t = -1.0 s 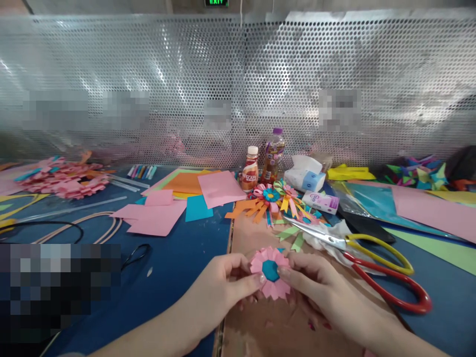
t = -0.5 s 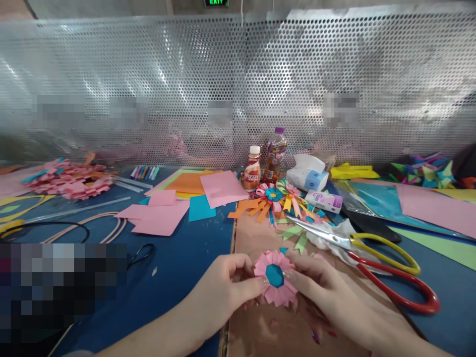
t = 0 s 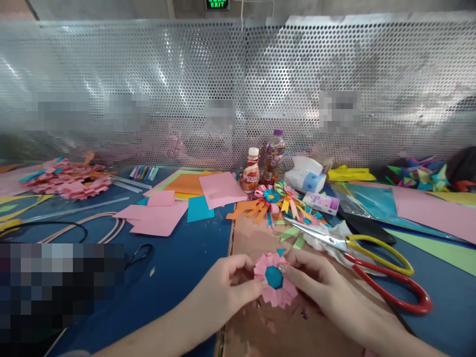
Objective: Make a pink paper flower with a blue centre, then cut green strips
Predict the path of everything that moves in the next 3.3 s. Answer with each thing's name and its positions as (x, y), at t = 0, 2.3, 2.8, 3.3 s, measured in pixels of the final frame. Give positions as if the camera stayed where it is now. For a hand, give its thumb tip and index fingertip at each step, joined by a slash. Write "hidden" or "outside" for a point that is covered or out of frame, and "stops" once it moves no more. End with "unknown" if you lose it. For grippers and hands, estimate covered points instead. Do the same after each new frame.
pink paper flower with blue centre: (274, 278) (265, 278) (258, 273) (217, 240)
left hand: (268, 282)/(264, 286) (259, 275)/(252, 281) (248, 271)/(243, 279) (212, 230)/(207, 244)

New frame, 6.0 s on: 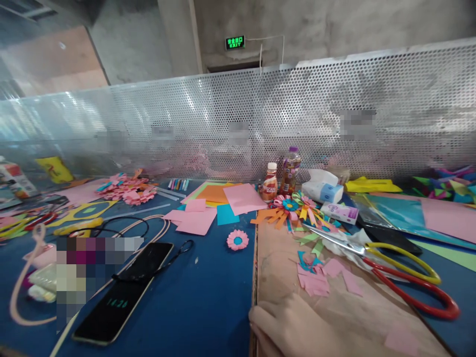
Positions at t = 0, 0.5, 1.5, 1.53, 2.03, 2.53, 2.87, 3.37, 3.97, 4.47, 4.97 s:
large pink paper sheet: (244, 198) (244, 198) (234, 194) (233, 194) (234, 198) (243, 178) (214, 169) (229, 192) stops
small creased pink paper: (196, 205) (196, 205) (196, 205) (196, 205) (196, 205) (196, 205) (196, 205) (196, 205) (199, 197) (272, 226) (265, 244)
right hand: (257, 325)/(263, 333) (259, 324)/(262, 330) (249, 322)/(259, 327) (249, 322)/(260, 328) (251, 328)/(259, 330) (251, 327)/(258, 331) (252, 328)/(258, 331) (251, 334)/(256, 329) (258, 343)/(247, 316) (287, 253)/(275, 253) (273, 257)/(274, 272)

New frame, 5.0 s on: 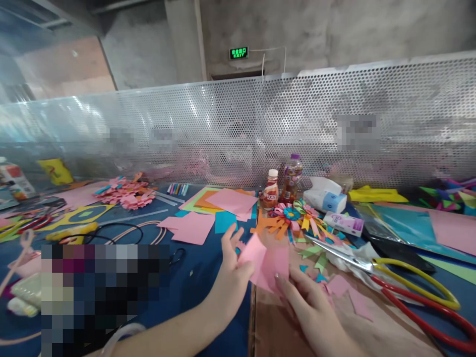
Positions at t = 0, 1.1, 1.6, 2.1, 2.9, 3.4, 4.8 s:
small creased pink paper: (266, 262) (262, 275) (262, 278) (259, 275) (263, 269) (290, 296) (305, 282)
left hand: (251, 265)/(237, 225) (260, 266)/(266, 259) (259, 264)/(265, 256) unknown
right hand: (275, 273)/(275, 291) (275, 276)/(269, 274) (274, 275)/(266, 275) (272, 275)/(271, 287) (275, 270)/(271, 280) (304, 295)/(328, 324) (308, 281)/(315, 308)

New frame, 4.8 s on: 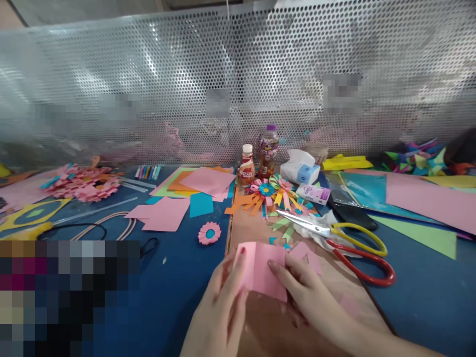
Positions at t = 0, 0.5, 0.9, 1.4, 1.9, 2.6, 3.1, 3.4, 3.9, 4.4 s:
small creased pink paper: (260, 270) (246, 259) (241, 264) (239, 262) (236, 262) (235, 260) (236, 262) (234, 270) (233, 270) (228, 265)
left hand: (242, 292)/(243, 251) (228, 289)/(240, 261) (207, 283)/(223, 269) (205, 287)/(219, 277) (204, 286)/(218, 276) (204, 289)/(213, 284) (207, 288)/(221, 272) unknown
right hand: (268, 261)/(274, 279) (263, 263)/(261, 250) (267, 268)/(262, 240) (265, 261)/(255, 253) (264, 261)/(256, 249) (259, 273)/(250, 263) (261, 264)/(259, 239) (260, 271)/(255, 271) (264, 302)/(248, 306) (349, 243)/(358, 235)

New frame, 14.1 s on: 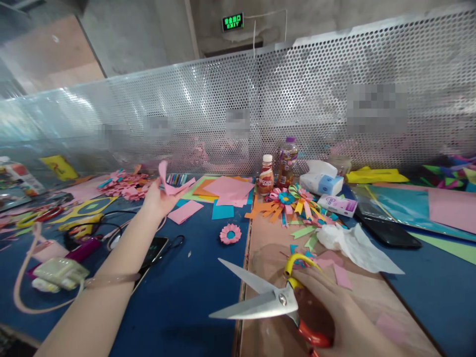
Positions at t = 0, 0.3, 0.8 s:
medium pink paper sheet: hidden (174, 167) (165, 198)

